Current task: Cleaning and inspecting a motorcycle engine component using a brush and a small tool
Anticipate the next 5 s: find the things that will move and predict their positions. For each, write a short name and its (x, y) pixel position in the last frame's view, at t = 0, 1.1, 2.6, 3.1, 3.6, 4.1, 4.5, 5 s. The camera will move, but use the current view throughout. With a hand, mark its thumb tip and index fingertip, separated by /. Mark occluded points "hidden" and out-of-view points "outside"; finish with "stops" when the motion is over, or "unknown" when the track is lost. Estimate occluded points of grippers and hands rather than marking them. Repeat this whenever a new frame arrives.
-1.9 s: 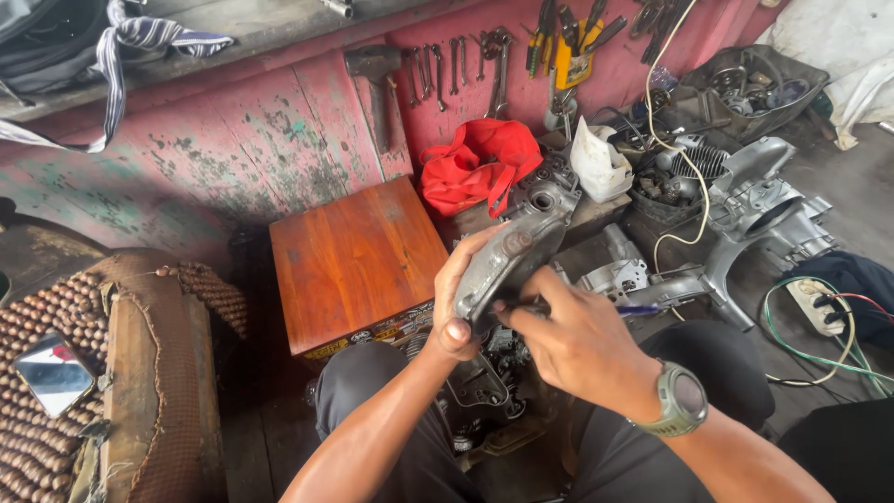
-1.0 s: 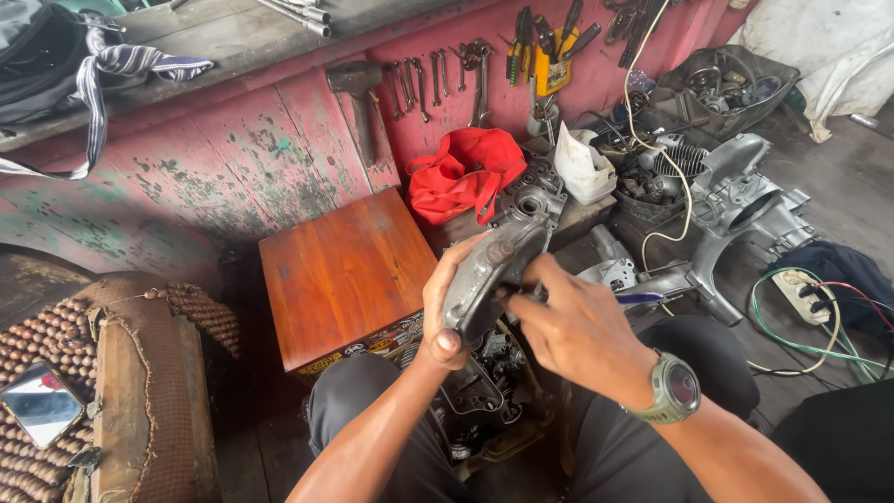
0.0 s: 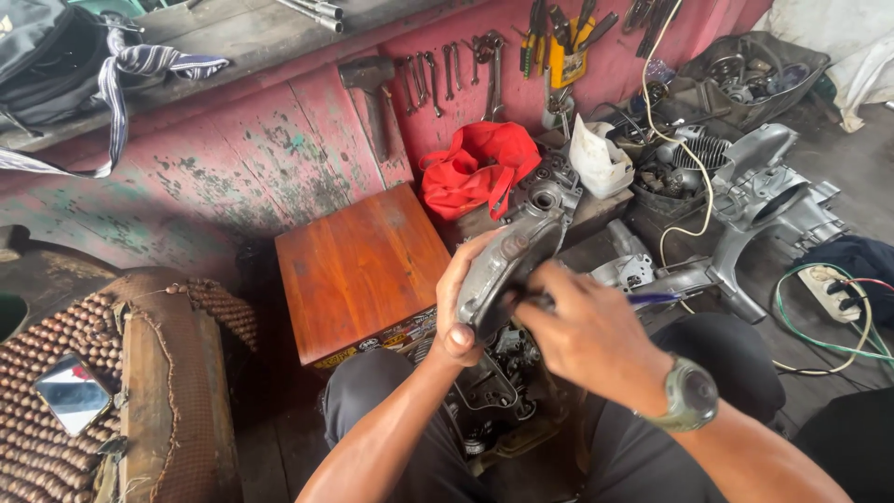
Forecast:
left hand: (462, 339)/(498, 227) (458, 341)/(499, 235) (448, 329)/(494, 233) (448, 325)/(492, 233) (452, 331)/(495, 233) stops
right hand: (534, 310)/(527, 321) (544, 305)/(529, 315) (530, 321)/(495, 307) (534, 315)/(501, 299) (548, 306)/(516, 288) (545, 308)/(514, 289) (532, 321)/(499, 309) (540, 314)/(505, 304)

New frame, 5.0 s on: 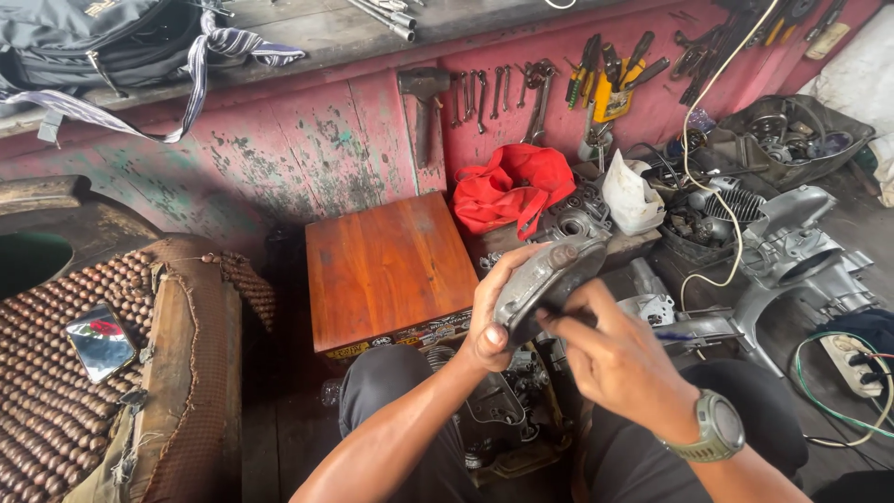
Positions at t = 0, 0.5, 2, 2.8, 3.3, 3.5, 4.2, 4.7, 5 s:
small thin metal tool: (564, 316) (570, 308) (571, 309) (577, 304) (577, 302) (576, 308) (561, 318) stops
left hand: (498, 334)/(544, 250) (494, 329)/(544, 248) (496, 330)/(548, 252) (490, 303)/(551, 252) (472, 283)/(528, 257) (480, 274)/(535, 253) (479, 278)/(523, 252) (478, 299)/(553, 248) (474, 298)/(541, 247)
right hand: (573, 332)/(540, 317) (582, 328)/(552, 308) (583, 327)/(564, 335) (588, 326)/(557, 304) (589, 322)/(570, 322) (583, 330)/(563, 334) (575, 340)/(551, 342) stops

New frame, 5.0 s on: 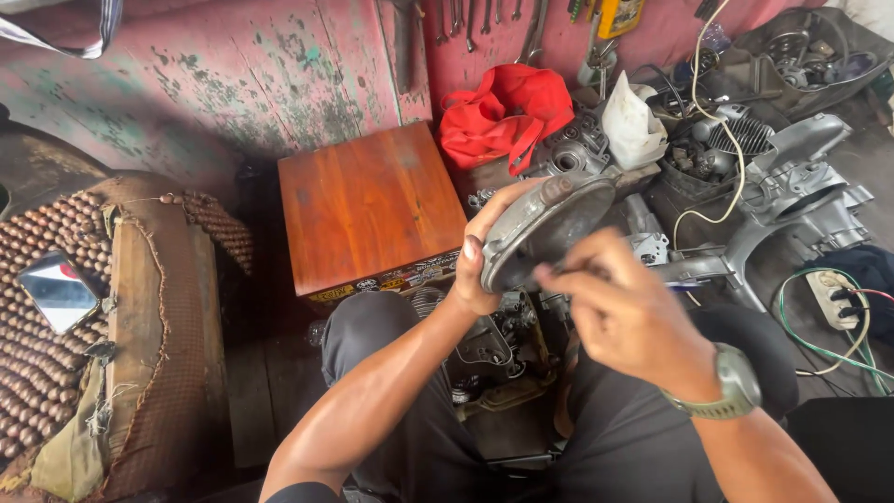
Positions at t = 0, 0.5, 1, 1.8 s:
round gray metal engine cover: (546, 232) (542, 224) (551, 228) (538, 214)
small thin metal tool: (566, 271) (576, 244) (577, 247) (571, 235)
left hand: (467, 241)/(546, 182) (459, 236)/(543, 179) (471, 244)/(548, 182) (461, 228)/(529, 172)
right hand: (576, 283)/(548, 292) (592, 265)/(555, 242) (580, 261)/(555, 244) (581, 256)/(563, 232)

